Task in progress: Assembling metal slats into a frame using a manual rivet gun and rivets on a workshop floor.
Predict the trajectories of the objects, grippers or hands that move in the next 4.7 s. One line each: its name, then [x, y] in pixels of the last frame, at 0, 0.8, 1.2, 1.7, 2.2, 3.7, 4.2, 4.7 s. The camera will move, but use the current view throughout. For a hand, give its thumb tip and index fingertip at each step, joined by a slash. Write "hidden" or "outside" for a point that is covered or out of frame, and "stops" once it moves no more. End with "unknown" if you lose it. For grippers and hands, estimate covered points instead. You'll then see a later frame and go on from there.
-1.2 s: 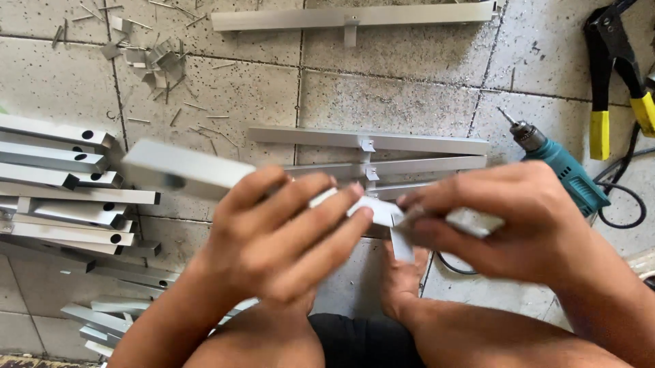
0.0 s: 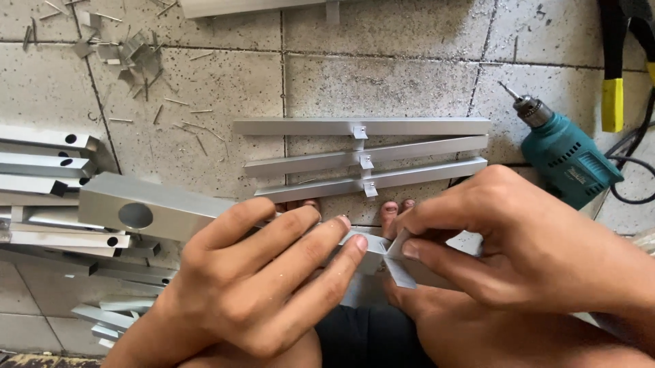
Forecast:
aluminium slat with centre bracket: [358, 245] [347, 82] [346, 82] [345, 74] stops
aluminium slat with centre bracket: [364, 155] [364, 155] [364, 155] [364, 155] [364, 155] [364, 155] [367, 157] [347, 123]
aluminium slat with centre bracket: [369, 181] [369, 181] [369, 181] [369, 181] [369, 181] [369, 181] [372, 183] [371, 146]
left hand: [348, 264]/[353, 250] [320, 101]/[317, 80] [318, 107]/[320, 95] [323, 51]/[320, 12] [324, 10]/[329, 6] [321, 16]/[329, 16] [329, 179]/[328, 162] [310, 133]/[308, 114]
right hand: [401, 255]/[393, 255] [362, 95]/[357, 90] [385, 3]/outside [367, 21]/outside [338, 15]/[341, 0] [342, 9]/[342, 4] [407, 100]/[408, 92] [416, 155]/[412, 141]

